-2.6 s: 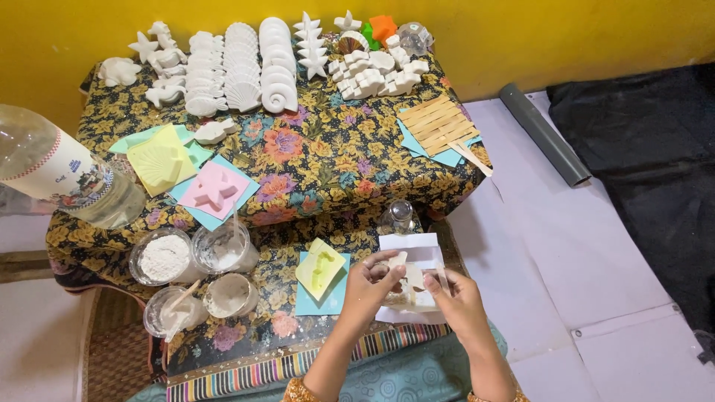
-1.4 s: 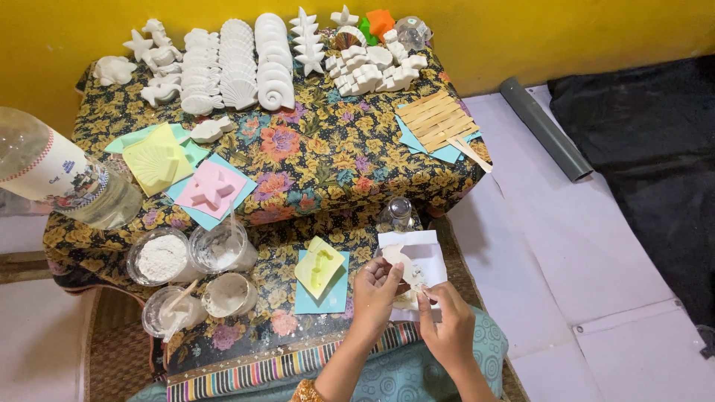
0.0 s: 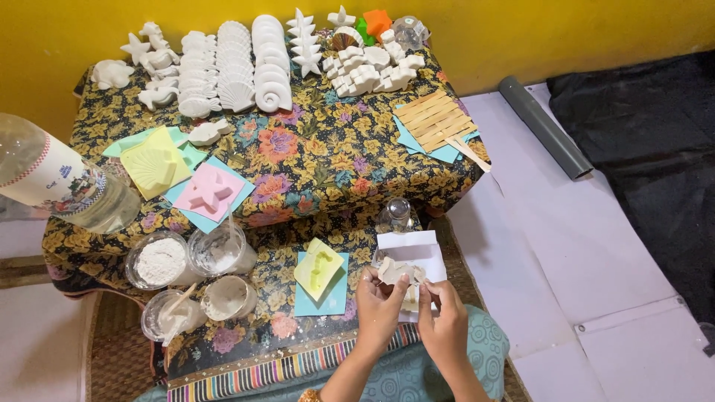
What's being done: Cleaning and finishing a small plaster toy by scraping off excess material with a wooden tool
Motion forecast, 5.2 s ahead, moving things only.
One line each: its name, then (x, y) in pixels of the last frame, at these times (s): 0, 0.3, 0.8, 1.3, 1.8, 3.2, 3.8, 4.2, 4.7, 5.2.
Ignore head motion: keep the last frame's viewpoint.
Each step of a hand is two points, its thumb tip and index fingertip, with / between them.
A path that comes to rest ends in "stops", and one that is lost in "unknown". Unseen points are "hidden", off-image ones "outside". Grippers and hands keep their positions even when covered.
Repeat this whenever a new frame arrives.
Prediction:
white plaster seahorse toy: (400, 272) (401, 273) (397, 268) (409, 268) (412, 269) (417, 276) (417, 276) (411, 278) stops
flat wooden scraping stick: (425, 281) (425, 279) (442, 276) (439, 286) (428, 285) (428, 285) (429, 279) (436, 276) (441, 278) (420, 278)
left hand: (405, 280)/(391, 276) (406, 281)/(392, 276) (403, 277)/(396, 267) (408, 280)/(410, 266) (408, 284)/(410, 267) (408, 286)/(409, 270) (409, 289)/(409, 273) (409, 290)/(402, 262) stops
right hand: (423, 291)/(428, 289) (423, 289)/(429, 288) (426, 285)/(430, 267) (443, 283)/(436, 269) (428, 290)/(433, 287) (431, 288)/(437, 288) (429, 285)/(436, 286) (439, 271)/(437, 270) (432, 272)/(425, 261) (419, 286)/(424, 280)

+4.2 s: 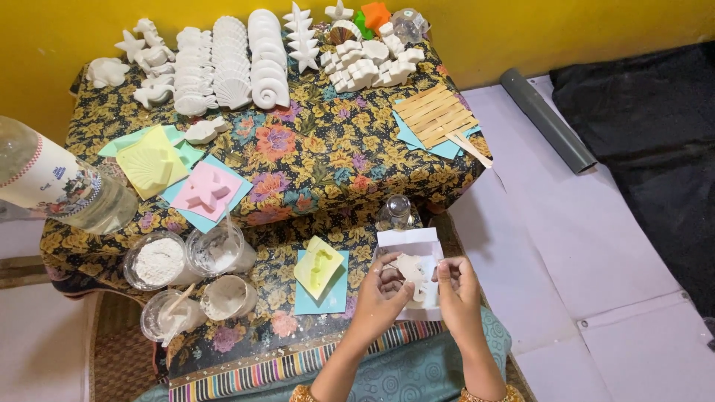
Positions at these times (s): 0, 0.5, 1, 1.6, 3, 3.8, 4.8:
flat wooden scraping stick: (437, 272) (441, 274) (420, 275) (421, 273) (444, 269) (448, 276) (427, 283)
left hand: (410, 287)/(402, 259) (407, 281)/(397, 260) (408, 279)/(401, 261) (409, 281)/(403, 261) (415, 283)/(409, 272) stops
right hand: (439, 267)/(438, 266) (433, 269)/(426, 258) (420, 283)/(425, 277) (420, 280)/(426, 280) (431, 268)/(426, 273) (424, 276)/(431, 255) (425, 287)/(431, 289)

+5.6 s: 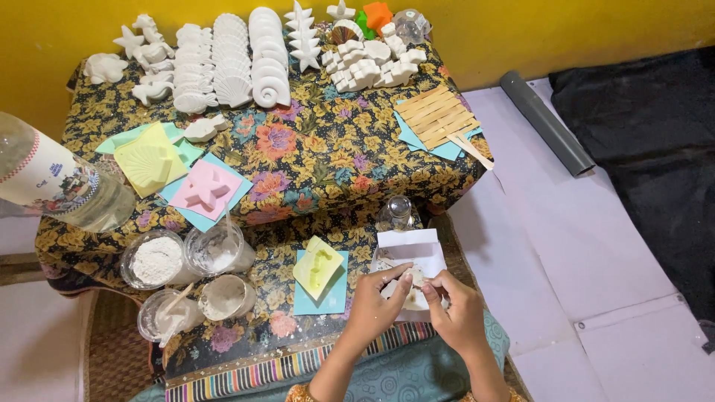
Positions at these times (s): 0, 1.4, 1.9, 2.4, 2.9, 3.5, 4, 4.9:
white plaster seahorse toy: (411, 281) (395, 266) (398, 269) (399, 268) (396, 267) (404, 268) (405, 269) (416, 272)
flat wooden scraping stick: (426, 284) (439, 276) (426, 280) (426, 276) (419, 276) (424, 281) stops
left hand: (410, 279)/(411, 265) (403, 272)/(397, 254) (405, 278)/(401, 256) (406, 278)/(401, 254) (406, 280)/(402, 256) (406, 278)/(400, 260) (405, 276)/(397, 256) (412, 284)/(411, 265)
right hand: (425, 284)/(432, 290) (440, 281)/(437, 272) (429, 287)/(433, 285) (425, 283)/(430, 281) (425, 283)/(429, 284) (429, 288)/(433, 288) (424, 290)/(428, 289) (428, 289)/(434, 290)

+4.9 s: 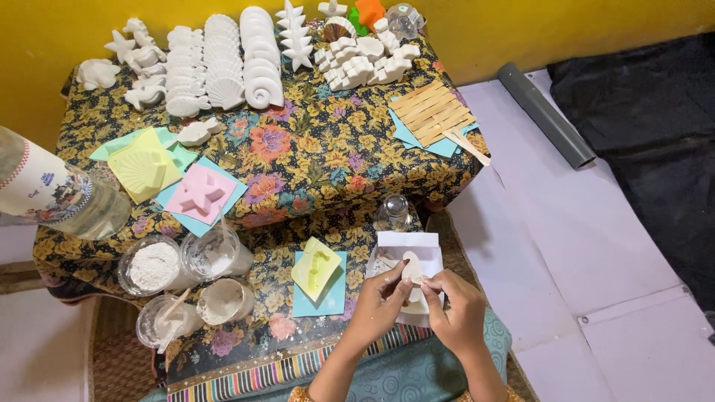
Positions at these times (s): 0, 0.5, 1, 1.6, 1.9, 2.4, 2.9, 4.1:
white plaster seahorse toy: (412, 271) (414, 277) (415, 278) (411, 279) (417, 284) (426, 276) (424, 278) (416, 286)
flat wooden scraping stick: (422, 281) (447, 267) (443, 264) (448, 268) (463, 272) (476, 286) (477, 292) (453, 272)
left hand: (408, 284)/(408, 264) (412, 288)/(407, 267) (411, 290)/(406, 268) (413, 294)/(409, 268) (394, 270)/(406, 269) (408, 281)/(410, 285) (408, 279)/(406, 272) (410, 296)/(419, 278)
right hand: (425, 289)/(431, 290) (441, 276)/(441, 273) (424, 266)/(419, 258) (421, 272)/(421, 261) (441, 269)/(435, 266) (450, 274)/(451, 265) (451, 277)/(451, 269) (433, 272)/(426, 263)

